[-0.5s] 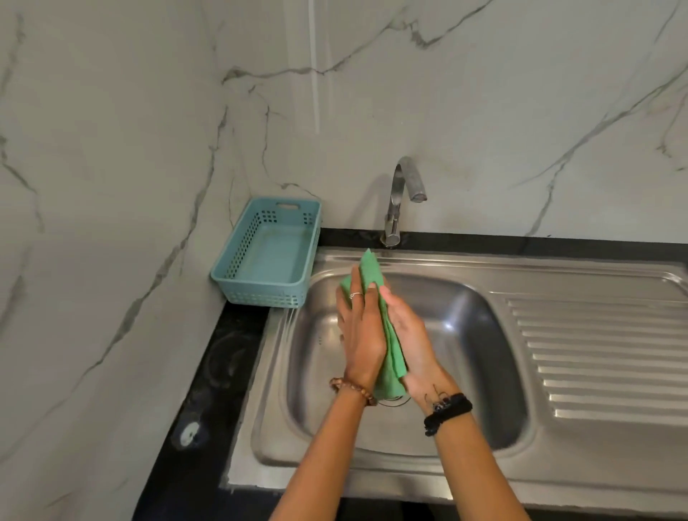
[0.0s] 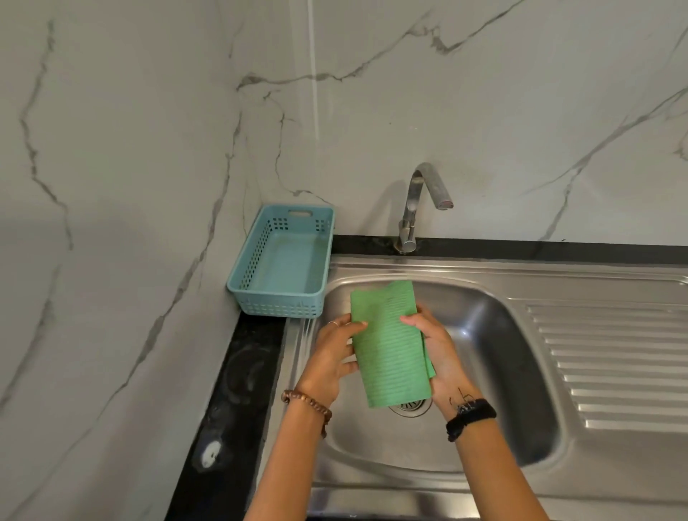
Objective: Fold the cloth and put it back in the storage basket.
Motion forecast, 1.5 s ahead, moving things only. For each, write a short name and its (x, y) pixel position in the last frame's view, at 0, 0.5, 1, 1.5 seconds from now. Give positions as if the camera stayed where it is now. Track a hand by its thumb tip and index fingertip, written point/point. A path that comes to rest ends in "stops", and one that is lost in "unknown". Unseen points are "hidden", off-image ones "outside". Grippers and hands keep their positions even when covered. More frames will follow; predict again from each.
green cloth: (390, 344) (377, 332) (322, 265) (292, 265)
left hand: (365, 327)/(368, 317) (362, 330)/(355, 300) (299, 248)/(297, 222) (293, 272)/(289, 258)
right hand: (392, 320)/(385, 301) (396, 304)/(393, 287) (340, 245)/(339, 237) (298, 253)/(298, 253)

